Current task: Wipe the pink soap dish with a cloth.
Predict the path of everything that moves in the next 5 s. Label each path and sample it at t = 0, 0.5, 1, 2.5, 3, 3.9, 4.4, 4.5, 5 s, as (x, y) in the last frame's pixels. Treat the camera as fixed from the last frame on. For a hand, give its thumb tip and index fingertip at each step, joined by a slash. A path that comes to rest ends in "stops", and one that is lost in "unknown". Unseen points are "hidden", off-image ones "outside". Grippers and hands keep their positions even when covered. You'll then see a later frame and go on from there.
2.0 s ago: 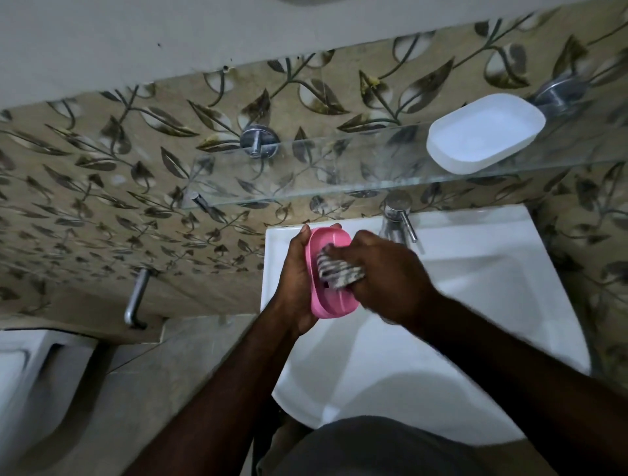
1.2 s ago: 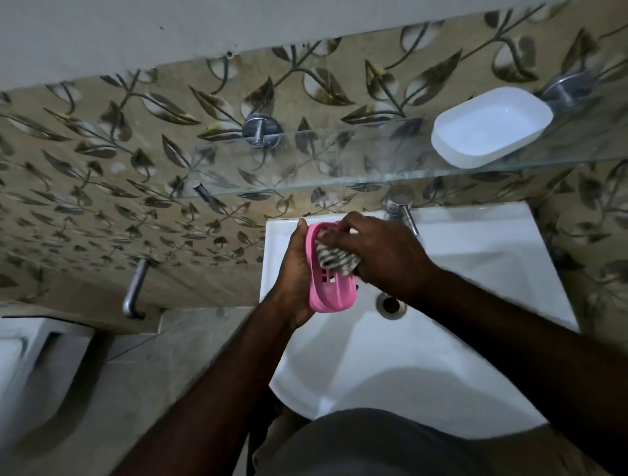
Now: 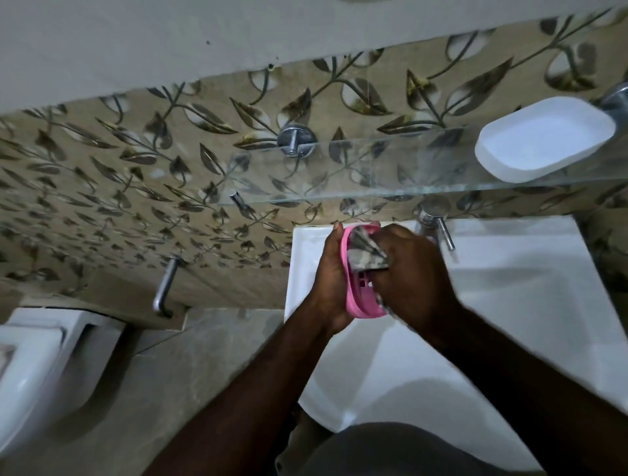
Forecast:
pink soap dish: (363, 273) (359, 271) (356, 264) (353, 267) (357, 277) (355, 271) (350, 254) (348, 255) (354, 261)
checkered cloth: (366, 253) (359, 259) (381, 271) (360, 322) (362, 327) (373, 326) (426, 258) (433, 269) (418, 281)
left hand: (346, 228)/(386, 237) (337, 227)/(381, 232) (333, 223)/(380, 240) (327, 228)/(377, 249) (339, 236)/(383, 265) (336, 232)/(371, 253) (317, 225)/(374, 230) (317, 226)/(374, 229) (320, 227)/(374, 238)
right hand: (366, 257)/(358, 238) (359, 259)/(342, 238) (376, 270)/(372, 268) (382, 317)/(345, 309) (378, 322)/(348, 317) (367, 313)/(363, 315) (425, 214)/(413, 216) (438, 219)/(415, 226) (400, 252)/(396, 250)

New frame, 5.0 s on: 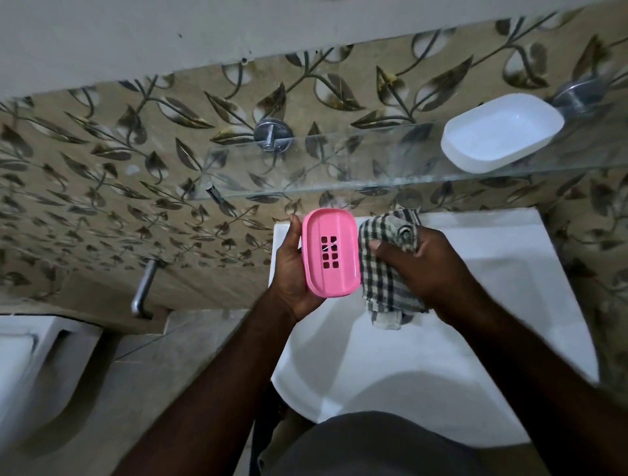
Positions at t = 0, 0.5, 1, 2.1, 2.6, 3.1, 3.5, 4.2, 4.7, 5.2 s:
pink soap dish: (331, 252) (332, 260) (327, 257) (341, 263) (339, 226) (344, 239) (354, 259) (358, 245) (329, 263) (328, 271)
checkered cloth: (391, 268) (333, 291) (330, 271) (356, 250) (361, 273) (363, 300) (365, 232) (392, 275) (378, 282) (376, 283)
left hand: (297, 220)/(350, 229) (309, 229)/(355, 249) (307, 223)/(351, 242) (326, 222)/(360, 240) (322, 201)/(359, 223) (330, 202)/(358, 222) (340, 212)/(370, 230) (375, 210)/(356, 200) (299, 218)/(317, 234) (306, 226)/(345, 229)
right hand: (373, 241)/(370, 239) (341, 293)/(321, 286) (328, 273)/(310, 249) (364, 255)/(346, 227) (340, 249)/(330, 252) (338, 277)/(342, 283) (365, 234)/(358, 216) (373, 241)/(359, 235) (352, 260)/(349, 251) (359, 254)/(356, 250)

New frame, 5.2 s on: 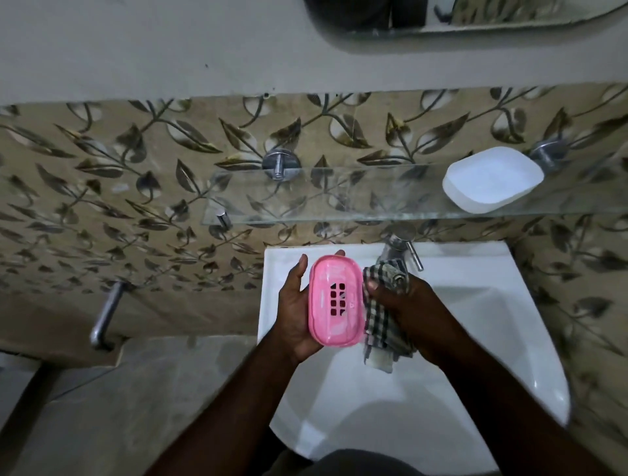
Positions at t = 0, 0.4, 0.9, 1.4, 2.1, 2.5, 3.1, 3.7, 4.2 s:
pink soap dish: (337, 300) (338, 300) (350, 307) (328, 283) (344, 294) (337, 294) (337, 287) (331, 271) (331, 265)
checkered cloth: (385, 312) (404, 286) (357, 270) (382, 282) (351, 261) (336, 273) (359, 277) (332, 300) (339, 270)
left hand: (318, 255)/(351, 258) (351, 267)/(341, 236) (367, 313)/(366, 297) (310, 248)/(346, 264) (330, 251)/(364, 261) (329, 250)/(362, 260) (335, 248)/(363, 259) (319, 234)/(351, 248) (321, 230)/(352, 244)
right hand: (368, 284)/(363, 280) (391, 260)/(391, 252) (356, 274)/(359, 277) (368, 257)/(364, 259) (355, 271)/(342, 252) (342, 279)/(332, 265) (349, 264)/(351, 261) (340, 303)/(311, 282) (341, 276)/(323, 256)

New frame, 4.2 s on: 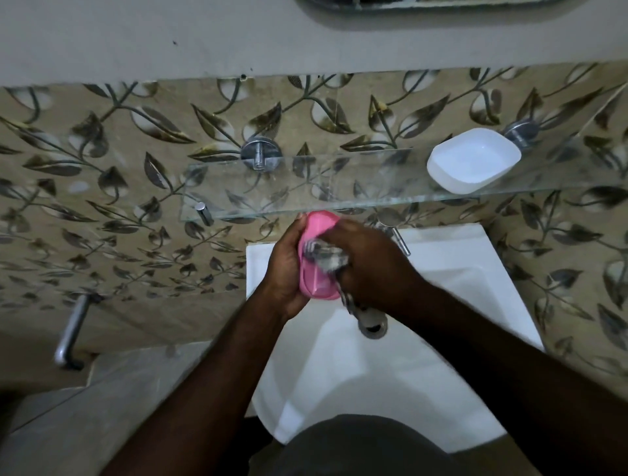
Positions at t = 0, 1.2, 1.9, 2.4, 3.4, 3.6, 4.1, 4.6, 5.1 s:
pink soap dish: (320, 256) (320, 255) (311, 254) (323, 264) (323, 272) (320, 259) (323, 265) (333, 287) (331, 296)
checkered cloth: (330, 260) (350, 298) (346, 289) (344, 259) (348, 291) (336, 317) (329, 281) (360, 289) (343, 276)
left hand: (307, 220)/(340, 233) (294, 221)/(327, 233) (282, 218)/(322, 229) (294, 232)/(331, 240) (306, 235)/(332, 247) (306, 220)/(321, 238) (308, 232)/(340, 247) (327, 247)/(345, 255) (324, 253)/(352, 263)
right hand: (333, 266)/(312, 246) (352, 294)/(328, 287) (346, 292)/(322, 276) (345, 266)/(340, 252) (338, 266)/(341, 271) (330, 294)/(330, 292) (319, 282)/(313, 257) (344, 258)/(354, 264) (337, 278)/(334, 264)

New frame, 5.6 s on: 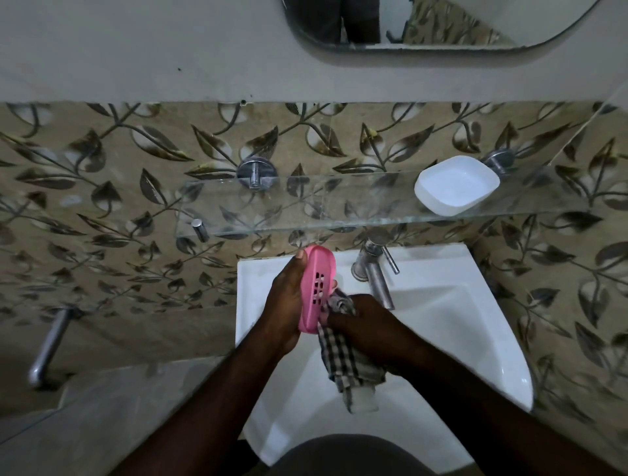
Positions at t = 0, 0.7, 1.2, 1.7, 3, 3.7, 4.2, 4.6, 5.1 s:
pink soap dish: (316, 289) (324, 292) (323, 304) (317, 282) (317, 283) (320, 275) (322, 298) (323, 297) (317, 278)
checkered cloth: (344, 351) (315, 308) (342, 298) (343, 314) (339, 294) (332, 299) (358, 308) (363, 309) (341, 283)
left hand: (301, 252)/(322, 261) (305, 258)/(347, 283) (312, 264)/(337, 273) (310, 251)/(331, 262) (341, 301)/(321, 254) (328, 301)/(340, 276) (311, 325)/(330, 287) (317, 314)/(342, 298) (324, 275)/(330, 281)
right hand: (319, 317)/(322, 328) (327, 321)/(310, 295) (339, 286)/(338, 296) (337, 287)/(323, 295) (345, 296)/(320, 262) (334, 300)/(309, 272) (353, 284)/(342, 280) (350, 298)/(340, 274) (343, 285)/(329, 244)

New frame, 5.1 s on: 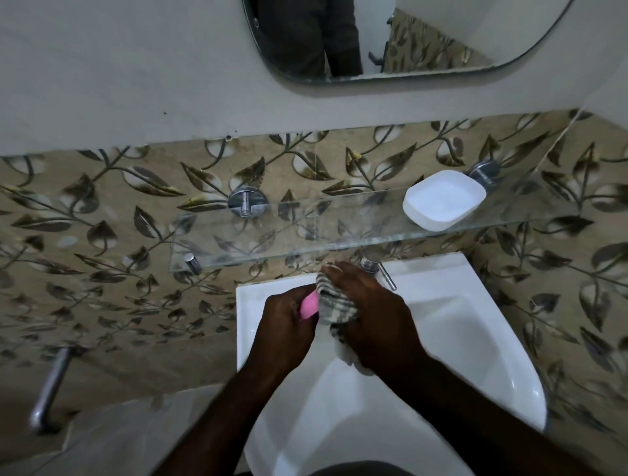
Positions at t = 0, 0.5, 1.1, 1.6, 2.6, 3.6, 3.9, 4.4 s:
pink soap dish: (313, 302) (314, 303) (306, 303) (318, 303) (327, 289) (312, 303) (309, 284) (316, 282)
checkered cloth: (336, 306) (335, 307) (331, 315) (352, 305) (314, 316) (342, 297) (340, 320) (348, 368)
left hand: (319, 299)/(325, 304) (319, 301)/(334, 293) (315, 299)/(323, 286) (324, 309)/(324, 316) (313, 304)/(326, 312) (331, 319)/(321, 323) (318, 285)/(303, 269) (332, 284)/(325, 255)
right hand: (337, 308)/(321, 267) (345, 309)/(330, 257) (333, 308)/(310, 271) (358, 308)/(330, 276) (329, 328)/(295, 276) (344, 299)/(317, 254) (333, 291)/(324, 273) (317, 339)/(323, 315)

